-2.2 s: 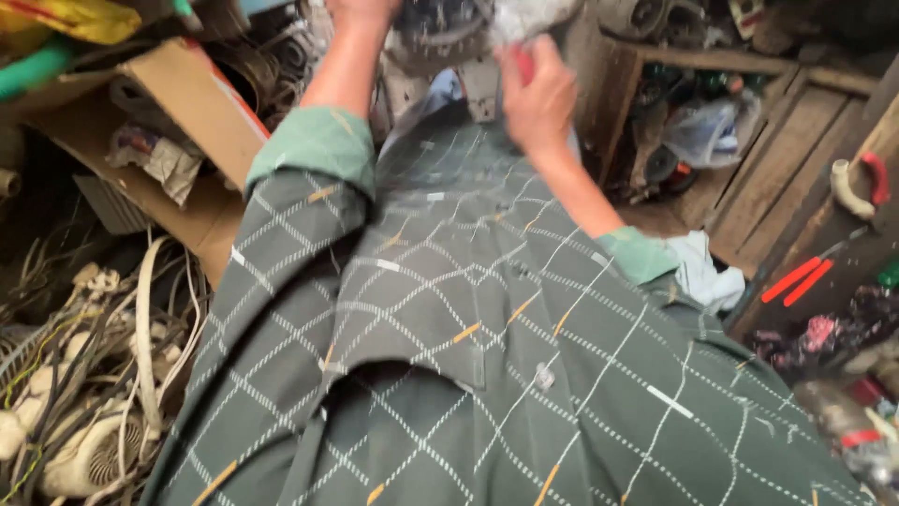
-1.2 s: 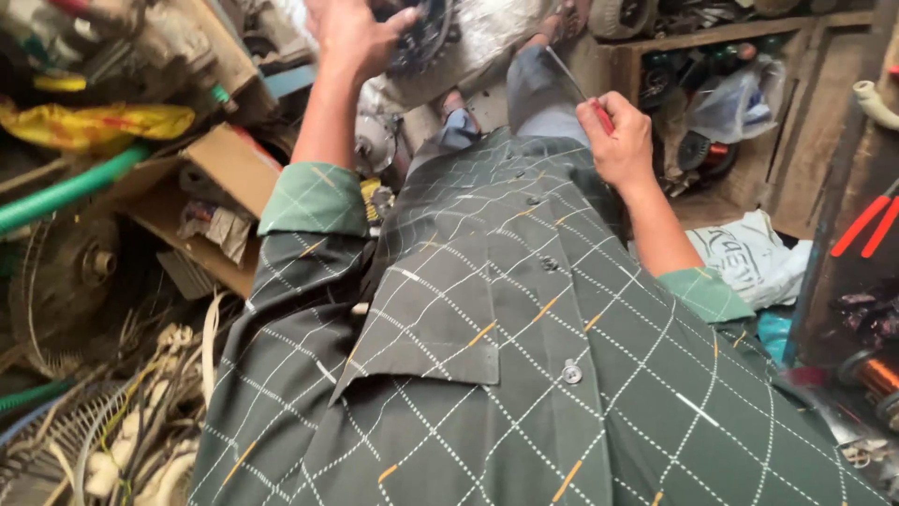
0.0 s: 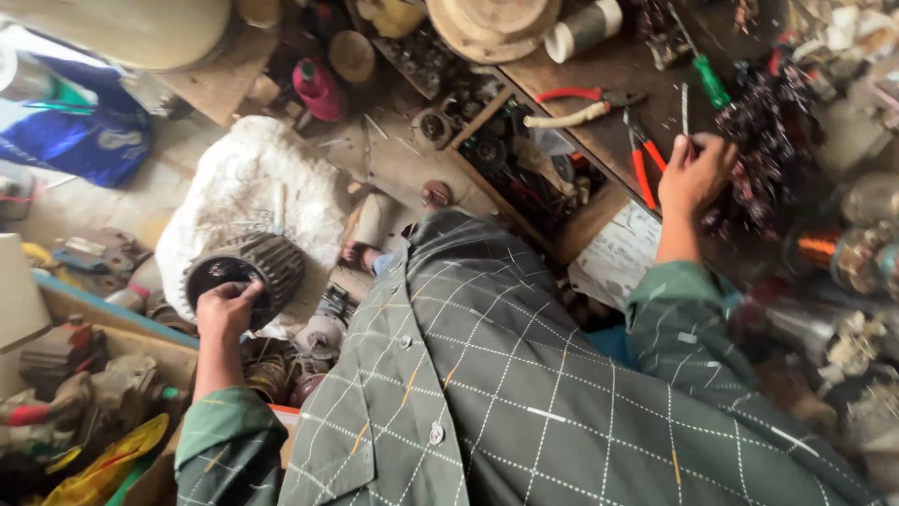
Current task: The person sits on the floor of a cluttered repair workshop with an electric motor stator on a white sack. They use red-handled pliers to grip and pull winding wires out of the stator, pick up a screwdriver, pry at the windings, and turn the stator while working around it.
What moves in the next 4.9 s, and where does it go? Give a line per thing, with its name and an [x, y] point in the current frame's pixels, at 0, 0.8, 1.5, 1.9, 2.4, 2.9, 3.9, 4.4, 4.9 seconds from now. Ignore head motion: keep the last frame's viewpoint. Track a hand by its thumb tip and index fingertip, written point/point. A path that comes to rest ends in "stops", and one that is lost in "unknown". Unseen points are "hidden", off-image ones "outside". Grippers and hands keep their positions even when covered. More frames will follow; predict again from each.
finned electric motor stator: [246, 278] [240, 260] [257, 236] [257, 221] [268, 242] [272, 253] [274, 259] [289, 270] [303, 280]
orange-red handled pliers: [645, 159] [660, 168] [317, 260] [281, 272] [254, 288] [284, 278] [247, 268] [250, 281] [268, 278]
left hand: [260, 282]/[252, 289] [243, 263]/[239, 268] [307, 269]/[253, 238] [329, 243]/[283, 233] [333, 267]/[288, 254] [328, 279]/[286, 269] [323, 286]/[285, 269] unknown
right hand: [675, 133]/[690, 138] [664, 166]/[671, 164] [372, 245]/[354, 233] [358, 240]/[333, 234] [321, 246]/[323, 254] [353, 250]/[361, 262] [358, 239]/[325, 220] [330, 250]/[346, 267] [335, 255]/[363, 265]

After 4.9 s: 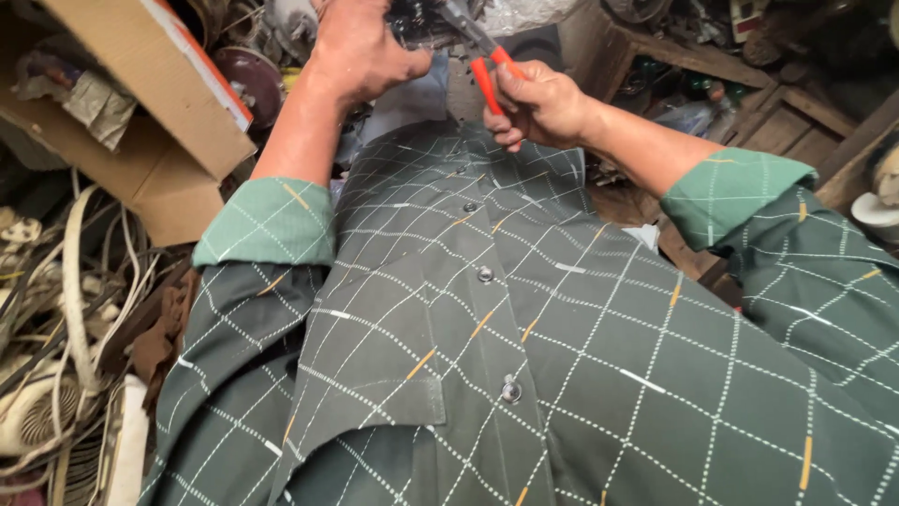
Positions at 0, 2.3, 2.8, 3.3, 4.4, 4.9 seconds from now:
finned electric motor stator: [421, 17] hidden hidden outside [446, 22] [439, 12]
orange-red handled pliers: [487, 63] hidden [529, 75] [497, 67] [508, 62] [503, 54]

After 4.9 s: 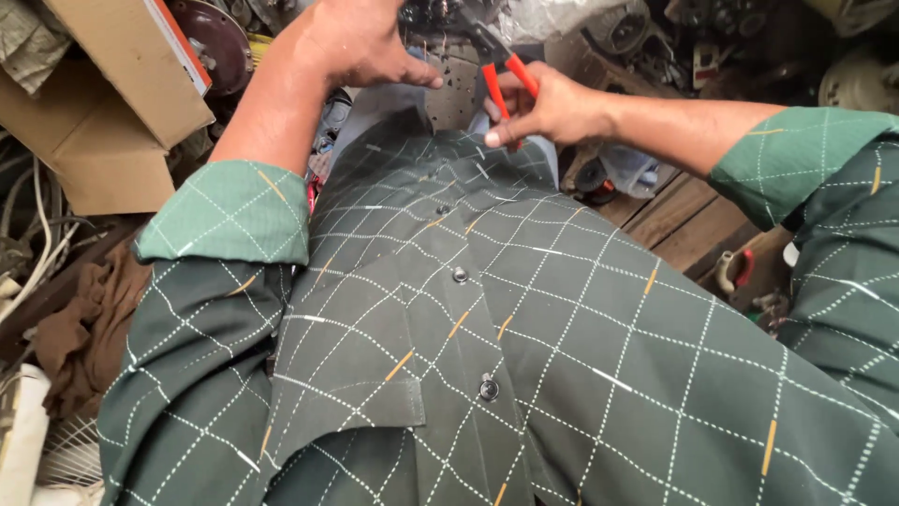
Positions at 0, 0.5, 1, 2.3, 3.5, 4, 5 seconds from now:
finned electric motor stator: [442, 17] [451, 27] [459, 36] hidden hidden [478, 14] outside
orange-red handled pliers: [500, 70] [529, 79] [533, 93] [557, 74] [537, 85] [545, 75] [689, 292]
right hand: [488, 142]/[501, 122] [531, 106]/[552, 80] [526, 97]/[508, 101] [546, 85]/[550, 90] [539, 71]/[533, 106] [536, 90]/[549, 92] [675, 280]/[679, 290]

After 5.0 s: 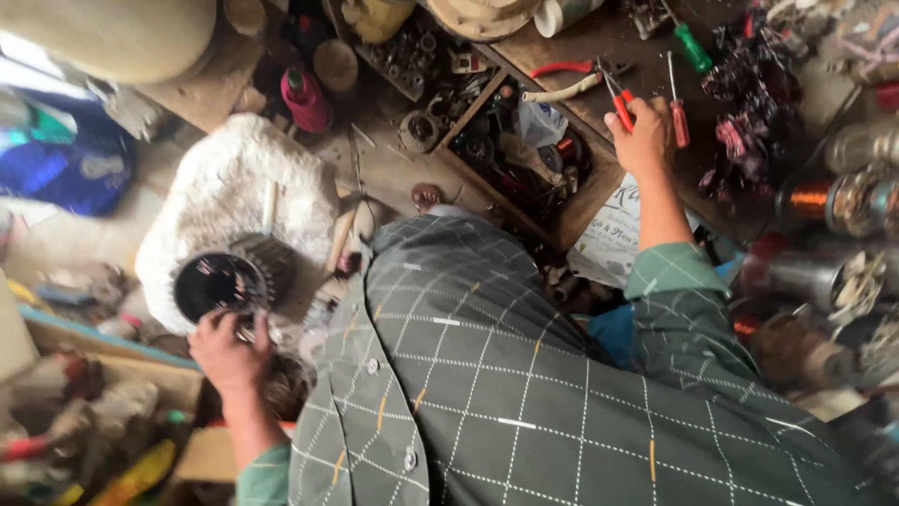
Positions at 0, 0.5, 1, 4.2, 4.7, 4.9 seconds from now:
finned electric motor stator: [233, 278] [227, 290] [231, 283] [234, 265] [255, 238] [247, 224]
orange-red handled pliers: [620, 101] [654, 41] stops
left hand: [263, 313]/[242, 317] [203, 336]/[201, 335] [229, 307]/[207, 309] [262, 274]/[193, 292] [280, 242]/[181, 287] [283, 232]/[200, 283]
right hand: [605, 114]/[624, 108] outside outside unknown

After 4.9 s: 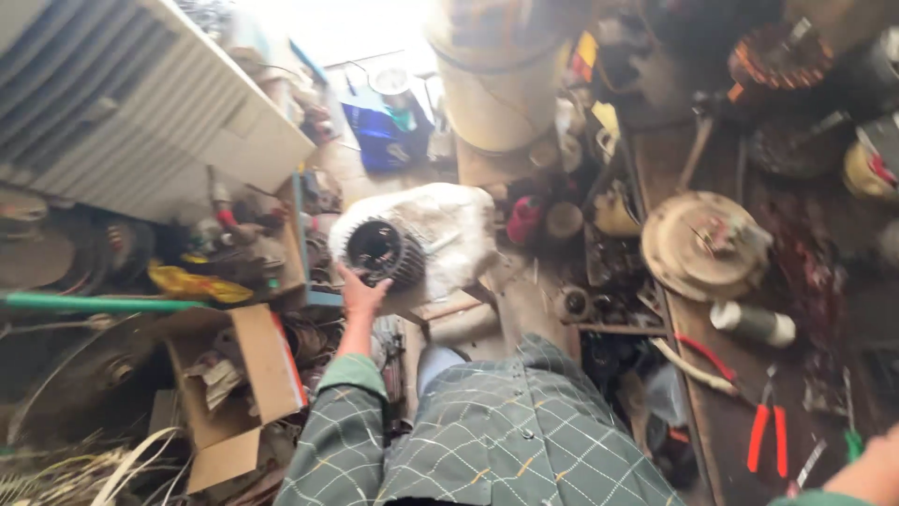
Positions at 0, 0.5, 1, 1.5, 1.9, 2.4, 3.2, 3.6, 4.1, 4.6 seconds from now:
finned electric motor stator: [382, 252] [390, 257] [398, 261] [380, 264] [373, 260] [369, 261] [388, 258] [391, 264] stops
pliers with red and cream handles: [702, 365] [702, 365] [702, 365] [702, 365] [702, 365] [699, 377] [528, 315] [448, 286] [404, 274] [417, 283]
left hand: [392, 275]/[327, 252] [400, 266]/[374, 256] [403, 272]/[388, 267] [366, 282]/[343, 257] [371, 290]/[356, 279] [366, 321]/[354, 311] [372, 294]/[361, 266] [383, 290]/[376, 266] [385, 287]/[379, 272] [394, 285]/[385, 279]

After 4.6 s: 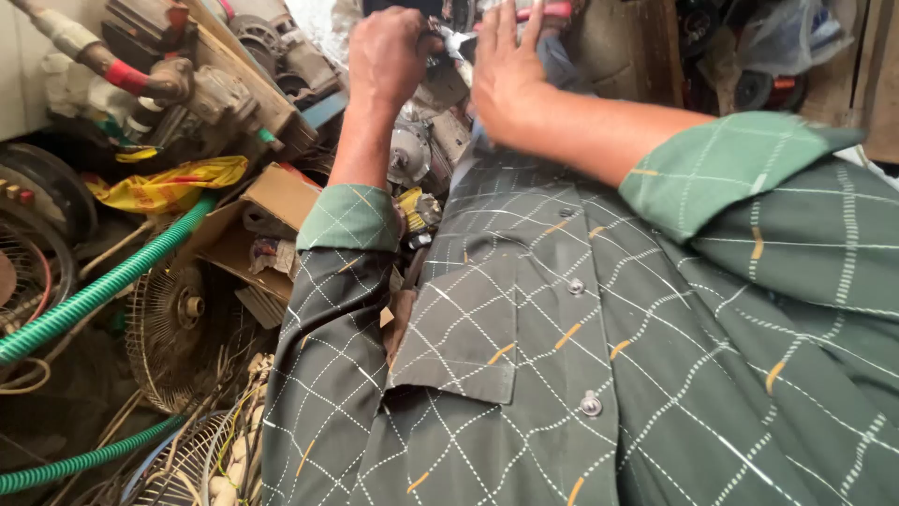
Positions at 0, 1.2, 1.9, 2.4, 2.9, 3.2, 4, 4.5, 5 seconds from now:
finned electric motor stator: [414, 17] outside outside outside [419, 8] [420, 5] [412, 20] stops
pliers with red and cream handles: [499, 21] [449, 51] outside [656, 22] [625, 15] [600, 32] outside outside [611, 47]
left hand: [438, 41]/[419, 36] [424, 57]/outside [393, 2]/outside [420, 22]/outside outside outside outside outside outside
right hand: [483, 103]/[491, 43] [473, 105]/[457, 63] [518, 27]/outside [625, 108]/[628, 58] [606, 108]/[595, 57] [585, 116]/[568, 72] [437, 23]/[465, 12] [460, 34]/[488, 9] [558, 104]/[579, 83]

